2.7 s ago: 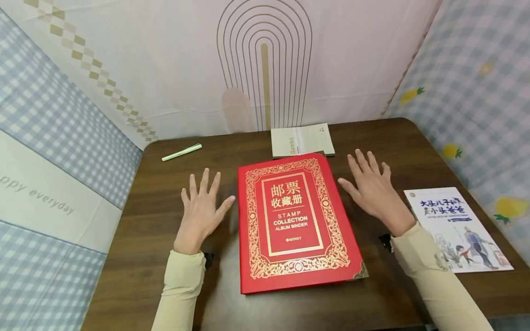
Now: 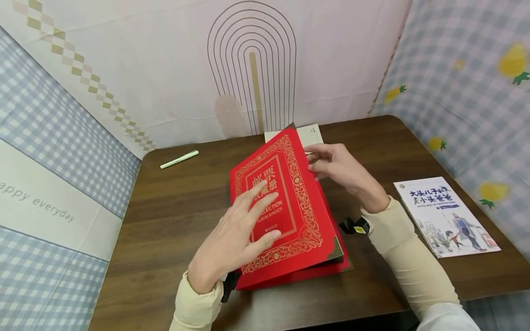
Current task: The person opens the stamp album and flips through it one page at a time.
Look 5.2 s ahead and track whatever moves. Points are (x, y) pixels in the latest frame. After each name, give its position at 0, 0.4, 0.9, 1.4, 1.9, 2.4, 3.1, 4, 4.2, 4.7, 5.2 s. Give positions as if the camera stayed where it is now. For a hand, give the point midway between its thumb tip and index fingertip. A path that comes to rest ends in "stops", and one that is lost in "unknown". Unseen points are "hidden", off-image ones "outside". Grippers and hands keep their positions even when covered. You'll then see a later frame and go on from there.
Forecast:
red stamp album: (286, 211) (282, 210) (280, 212) (281, 212) (282, 219) (279, 221) (276, 219) (277, 218) (276, 217) (275, 217) (268, 218)
left hand: (280, 215) (297, 229) (298, 237) (296, 239) (285, 241) (273, 241) (261, 238) (263, 228) (259, 226) (243, 224) (223, 222)
right hand: (306, 158) (291, 153) (276, 151) (274, 152) (277, 160) (281, 167) (290, 178) (297, 189) stops

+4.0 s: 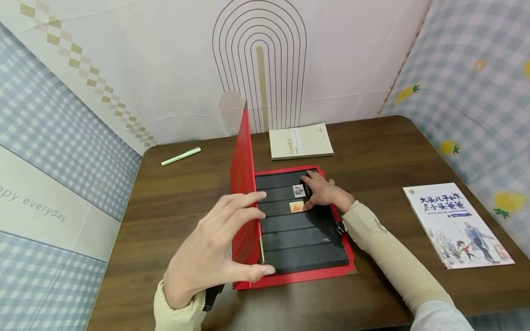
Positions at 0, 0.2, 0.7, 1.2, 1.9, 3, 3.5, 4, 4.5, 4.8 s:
red stamp album: (283, 224) (283, 224) (282, 224) (274, 225) (267, 226) (251, 228) (245, 229) stops
left hand: (272, 242) (268, 239) (251, 238) (229, 235) (195, 239) (148, 252) (135, 257) (131, 260) (128, 264) (127, 265)

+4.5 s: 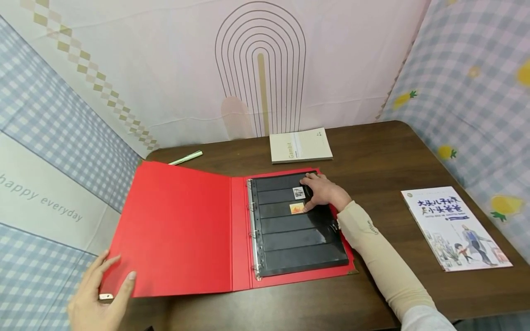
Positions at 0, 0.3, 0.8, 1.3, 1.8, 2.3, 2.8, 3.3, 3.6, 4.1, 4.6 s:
left hand: (131, 262) (129, 264) (130, 266) (136, 269) (140, 273) (144, 258) (170, 235) (198, 228) (207, 230) (216, 237) (217, 241)

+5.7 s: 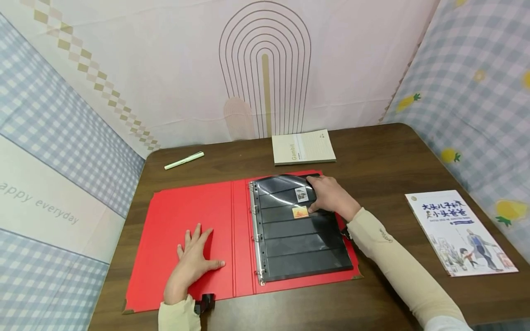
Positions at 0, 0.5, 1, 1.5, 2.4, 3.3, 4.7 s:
right hand: (309, 193) (314, 185) (320, 189) (332, 199) (334, 195) (327, 183) (300, 170)

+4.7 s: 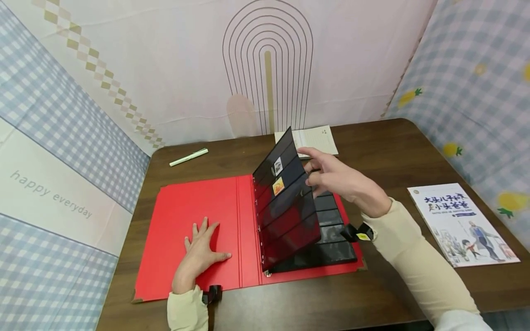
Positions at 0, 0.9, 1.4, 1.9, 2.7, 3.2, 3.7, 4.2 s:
left hand: (225, 238) (226, 206) (246, 195) (260, 192) (244, 199) (229, 208) (207, 213) (186, 219)
right hand: (303, 164) (276, 162) (261, 164) (251, 166) (249, 175) (268, 178) (286, 176) (298, 179)

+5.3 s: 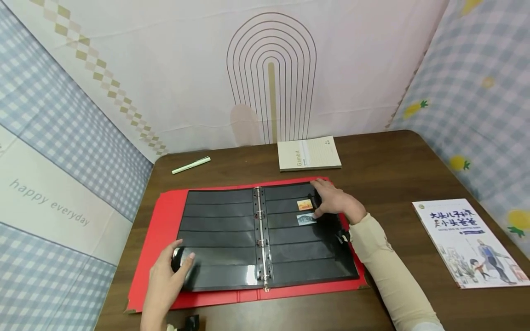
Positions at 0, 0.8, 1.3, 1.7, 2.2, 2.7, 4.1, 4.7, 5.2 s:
left hand: (191, 246) (202, 256) (207, 250) (216, 241) (224, 248) unknown
right hand: (313, 198) (319, 202) (319, 204) (319, 203) (319, 207) (318, 209) (318, 201) (325, 196) (338, 208)

